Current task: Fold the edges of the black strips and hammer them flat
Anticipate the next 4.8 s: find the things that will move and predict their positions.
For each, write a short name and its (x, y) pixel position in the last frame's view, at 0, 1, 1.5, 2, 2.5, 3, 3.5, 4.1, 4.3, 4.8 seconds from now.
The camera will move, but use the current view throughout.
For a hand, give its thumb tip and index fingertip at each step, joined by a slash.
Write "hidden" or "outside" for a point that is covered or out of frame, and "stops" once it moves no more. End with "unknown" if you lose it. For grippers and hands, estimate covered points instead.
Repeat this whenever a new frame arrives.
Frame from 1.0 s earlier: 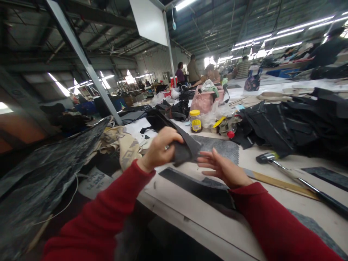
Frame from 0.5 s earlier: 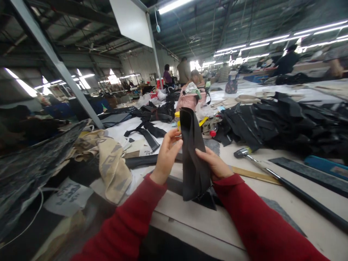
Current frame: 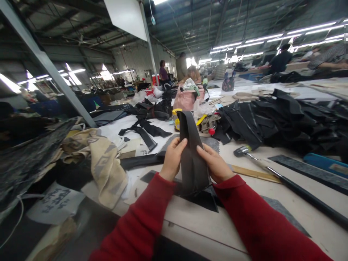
bunch of folded black strips: (192, 154) (192, 154) (197, 154) (199, 159) (194, 154) (197, 155) (197, 156) (198, 154) (197, 153) (191, 152)
left hand: (187, 140)/(188, 141) (179, 141)/(183, 140) (177, 140)/(171, 130) (190, 145)/(190, 153) (184, 143)/(183, 152) (185, 142)/(182, 153) (188, 143)/(184, 155) (188, 143)/(184, 156) (193, 148)/(192, 154) (190, 146)/(192, 145)
right hand: (197, 148)/(192, 142) (206, 142)/(198, 141) (211, 138)/(196, 141) (207, 139)/(195, 142) (197, 151)/(197, 146) (198, 153)/(198, 152) (198, 153)/(197, 151) (198, 153)/(197, 152) (197, 153)/(196, 151) (200, 146)/(197, 150)

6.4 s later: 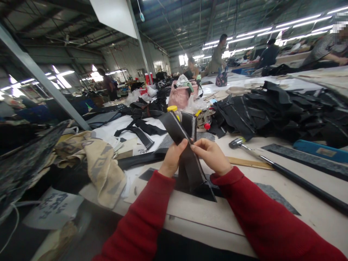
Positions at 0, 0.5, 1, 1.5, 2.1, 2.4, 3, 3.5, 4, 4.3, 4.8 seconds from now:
bunch of folded black strips: (186, 149) (179, 147) (171, 147) (159, 144) (170, 147) (182, 152) (182, 153) (179, 158) (172, 162) (176, 165) (179, 169)
left hand: (185, 139)/(192, 141) (184, 139)/(184, 140) (174, 136)/(174, 136) (164, 132)/(161, 132) (171, 135)/(173, 136) (184, 141)/(184, 143) (183, 139)/(183, 141) (173, 134)/(173, 136) (158, 131)/(159, 132) (167, 133)/(168, 135) (170, 134)/(170, 138)
right hand: (191, 146)/(194, 150) (186, 149)/(188, 153) (182, 156)/(187, 159) (181, 159)/(185, 162) (185, 148)/(184, 159) (186, 149)/(189, 155) (187, 153)/(190, 159) (184, 157)/(188, 164) (180, 164)/(186, 169) (179, 159)/(182, 164) (180, 159)/(184, 165)

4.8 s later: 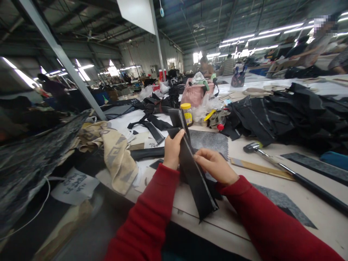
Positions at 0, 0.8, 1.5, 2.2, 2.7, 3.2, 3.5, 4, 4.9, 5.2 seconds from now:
bunch of folded black strips: (191, 165) (203, 149) (207, 149) (208, 147) (207, 147) (203, 152) (191, 144) (143, 127) (142, 129) (143, 130)
left hand: (184, 130)/(184, 134) (187, 130)/(195, 131) (194, 134)/(199, 133) (195, 134)/(200, 133) (196, 134)/(201, 133) (205, 143)/(206, 140) (192, 137)/(190, 136) (142, 121)/(135, 118) (152, 130)/(154, 126) (159, 127)/(163, 123)
right hand: (193, 156)/(197, 163) (208, 142)/(210, 148) (210, 138)/(215, 150) stops

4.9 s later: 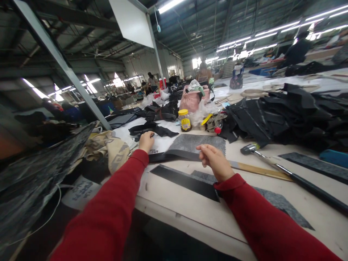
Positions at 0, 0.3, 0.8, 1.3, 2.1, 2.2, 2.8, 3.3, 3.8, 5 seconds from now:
short folded black strip: hidden hidden hidden hidden hidden hidden (158, 128) (178, 136) (197, 141) (185, 159)
left hand: (152, 137)/(154, 133) (157, 134)/(162, 130) (177, 150)/(181, 149) (178, 149)/(181, 151) (160, 144)/(159, 144) (164, 141)/(162, 140) (164, 131)/(164, 129) (189, 169)/(195, 153) (186, 145)/(189, 147) (145, 125)/(145, 123)
right hand: (201, 146)/(197, 150) (200, 147)/(197, 151) (198, 148)/(196, 151) (198, 148)/(196, 151) (198, 148)/(195, 152) (198, 148)/(195, 152) (194, 149)/(191, 155) (194, 149)/(184, 156) (196, 151)/(193, 149) (191, 156)/(188, 146)

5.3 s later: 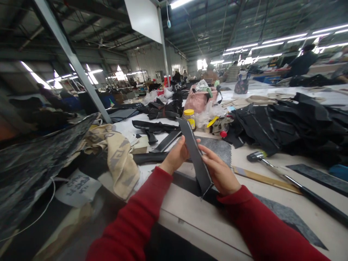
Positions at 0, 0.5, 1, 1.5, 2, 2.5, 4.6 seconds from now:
short folded black strip: (195, 157) (197, 155) (183, 144) (160, 134) hidden hidden hidden
left hand: (184, 135)/(196, 139) (196, 148)/(190, 134) (178, 135)/(179, 133) (164, 121)/(161, 117) (167, 129)/(164, 124) (164, 124)/(163, 123) unknown
right hand: (203, 156)/(198, 146) (200, 157)/(196, 152) (201, 157)/(195, 155) (200, 156)/(195, 155) (199, 157)/(194, 156) (199, 155)/(193, 157) (221, 145)/(211, 144)

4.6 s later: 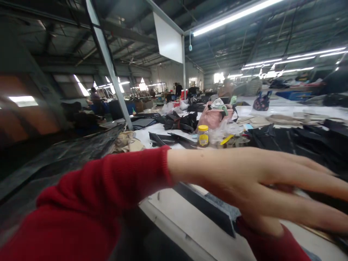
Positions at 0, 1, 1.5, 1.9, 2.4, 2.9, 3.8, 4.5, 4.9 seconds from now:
bunch of folded black strips: (167, 151) (167, 151) (169, 147) (182, 139) stops
long black strip: (203, 205) (203, 205) (203, 205) (203, 205) (203, 205) (203, 205) (196, 245) outside (282, 247)
thin black fabric scrap: hidden (126, 129) (139, 141) stops
right hand: (233, 169)/(223, 166) (212, 182)/(202, 181) (205, 181)/(196, 182) (204, 180)/(195, 181) outside/(176, 252) outside/(260, 260) outside/(249, 243) outside unknown

